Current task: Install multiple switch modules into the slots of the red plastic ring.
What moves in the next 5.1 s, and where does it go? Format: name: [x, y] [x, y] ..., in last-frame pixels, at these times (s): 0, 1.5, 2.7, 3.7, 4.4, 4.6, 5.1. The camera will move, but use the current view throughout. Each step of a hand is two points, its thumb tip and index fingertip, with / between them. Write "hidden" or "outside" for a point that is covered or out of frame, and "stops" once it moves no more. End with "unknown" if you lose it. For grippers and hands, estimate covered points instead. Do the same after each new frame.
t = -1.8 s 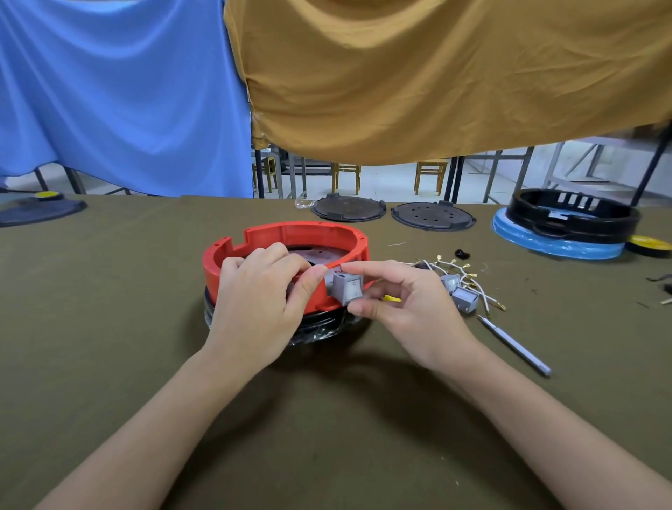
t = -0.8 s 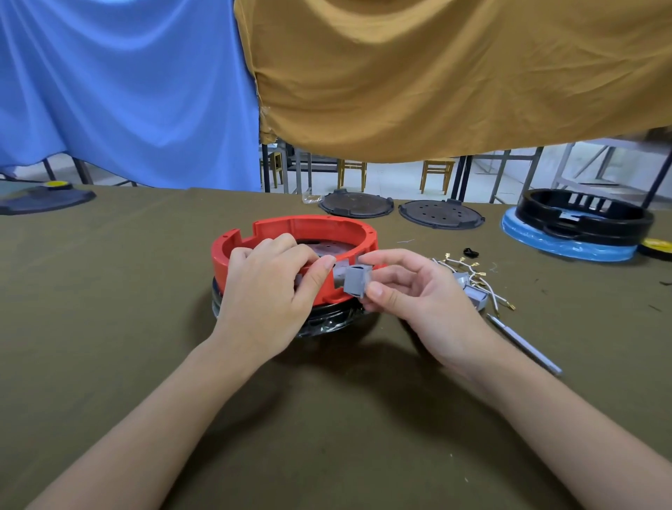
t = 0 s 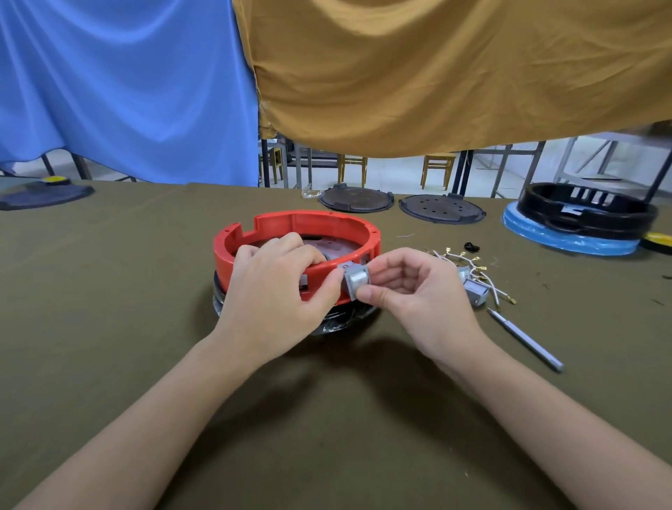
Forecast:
red plastic ring on black base: [297, 265] [308, 267] [320, 272] [330, 268] stops
gray rocker switch module: [355, 280] [359, 278] [361, 299] [323, 293] stops
left hand: [341, 268]/[326, 278] [359, 285]/[335, 280] [351, 279]/[341, 295] [312, 308]/[310, 285] [316, 306]/[312, 288] [315, 304]/[307, 291] [320, 278]/[314, 293]
right hand: [354, 295]/[365, 273] [369, 275]/[357, 243] [363, 280]/[356, 275] [346, 300]/[344, 266] [339, 304]/[351, 280] [338, 299]/[352, 281] [341, 279]/[348, 282]

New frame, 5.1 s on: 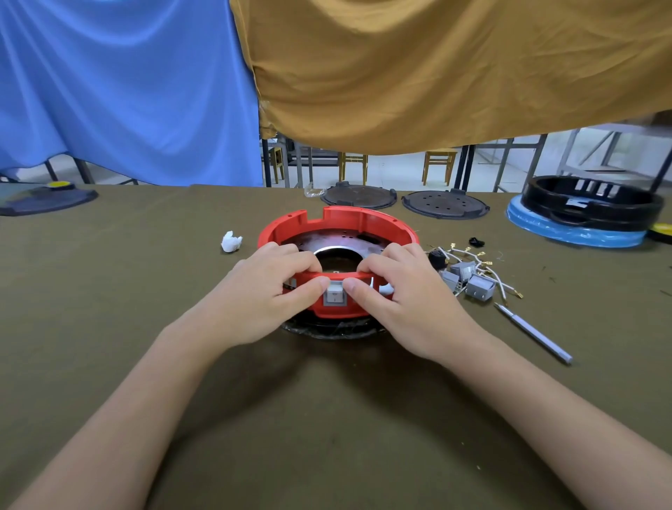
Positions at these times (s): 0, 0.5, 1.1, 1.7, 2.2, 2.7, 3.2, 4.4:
gray rocker switch module: [335, 293] [335, 294] [318, 294] stops
gray rocker switch module: [480, 288] [480, 288] [472, 268] [466, 250] [396, 238] [370, 237] [369, 244] [360, 288]
left hand: [327, 276]/[321, 291] [330, 279]/[320, 290] [330, 281]/[303, 280] [344, 289]/[330, 282] [381, 286]/[374, 257] [362, 256]/[365, 230] [356, 259]/[363, 244] [327, 298]/[338, 279]
right hand: [348, 277]/[355, 280] [348, 278]/[354, 278] [423, 237]/[410, 223] [449, 248]/[463, 236] [404, 237]/[379, 216] [379, 255]/[370, 224] [372, 260]/[361, 230] [368, 280]/[354, 269]

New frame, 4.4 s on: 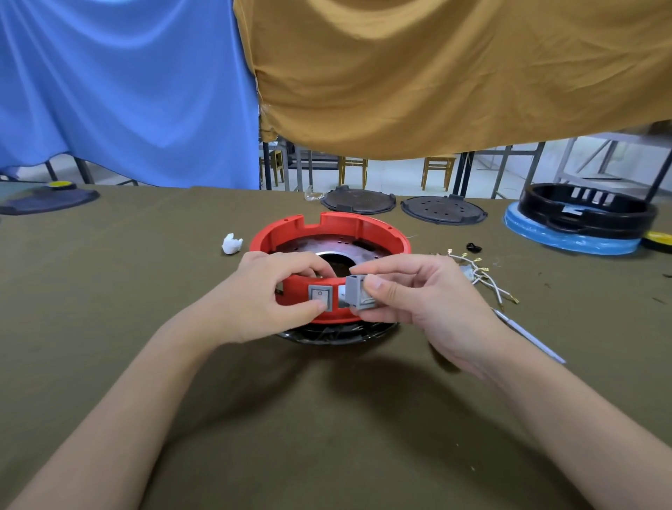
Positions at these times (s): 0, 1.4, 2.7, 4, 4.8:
left hand: [327, 300]/[338, 282] [332, 304]/[338, 284] [348, 291]/[343, 288] [346, 285]/[341, 289] [340, 308]/[339, 287]
right hand: [367, 283]/[353, 273] [358, 303]/[349, 286] [363, 284]/[351, 270] [364, 278]/[352, 277] [362, 302]/[354, 275]

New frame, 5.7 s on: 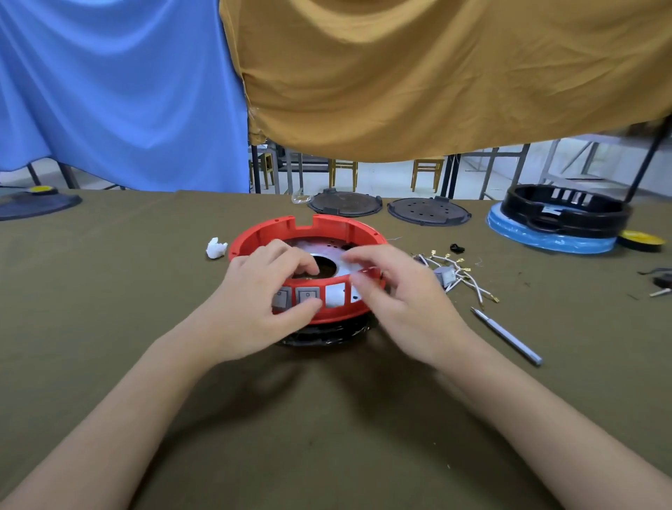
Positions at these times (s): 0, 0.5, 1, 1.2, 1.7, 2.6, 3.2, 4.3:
gray rocker switch module: hidden hidden [382, 249] [375, 250] [346, 264] [346, 263] [345, 265] [370, 260]
left hand: [314, 293]/[315, 280] [318, 290]/[326, 281] [320, 292]/[329, 283] [327, 287]/[331, 279] [341, 276]/[343, 264] [336, 283]/[329, 250] [338, 272]/[337, 248] [319, 290]/[314, 287]
right hand: [355, 271]/[341, 253] [426, 286]/[419, 267] [391, 247]/[377, 241] [374, 254]/[376, 236] [340, 283]/[347, 250] [347, 285]/[353, 253] [333, 283]/[330, 261] [382, 257]/[354, 253]

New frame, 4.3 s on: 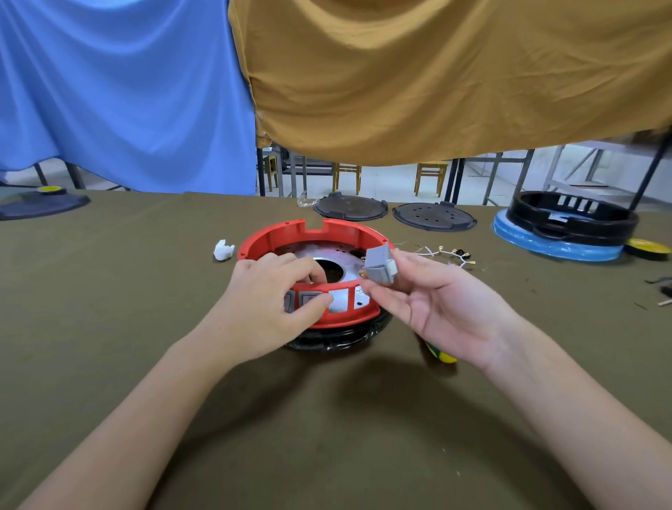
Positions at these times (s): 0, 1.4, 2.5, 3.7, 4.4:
gray rocker switch module: [380, 265] [352, 307] stops
left hand: [329, 294]/[324, 291] [323, 307]/[338, 288] [343, 295]/[341, 286] [350, 296]/[347, 285] [345, 289]/[345, 291]
right hand: [393, 263]/[363, 257] [358, 303]/[355, 294] [357, 290]/[352, 267] [354, 296]/[348, 274] [353, 288]/[353, 286]

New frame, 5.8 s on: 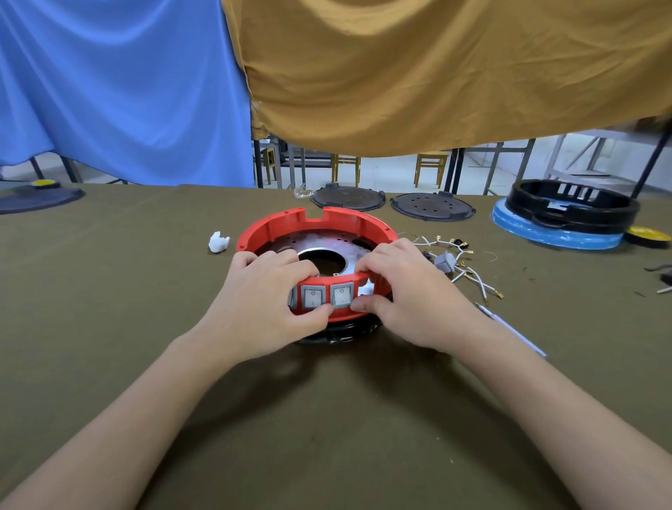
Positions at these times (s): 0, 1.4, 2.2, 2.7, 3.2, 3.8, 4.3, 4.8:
gray rocker switch module: [313, 297] [301, 291] [289, 291] stops
gray rocker switch module: [341, 294] [337, 289] [317, 291] stops
gray rocker switch module: [444, 262] [442, 265] [381, 243] [359, 257] [348, 257] [349, 260] [374, 260] [358, 294]
left hand: [332, 304]/[317, 288] [327, 282]/[328, 276] [325, 279]/[328, 278] [347, 280]/[345, 257] [337, 267]/[341, 263] [343, 277]/[343, 235] [321, 285]/[327, 276] [323, 285]/[331, 277]
right hand: [347, 299]/[349, 271] [441, 267]/[443, 254] [386, 252]/[364, 228] [360, 287]/[356, 242] [352, 265]/[354, 246] [354, 263]/[351, 247] [373, 259]/[366, 254] [350, 301]/[363, 279]

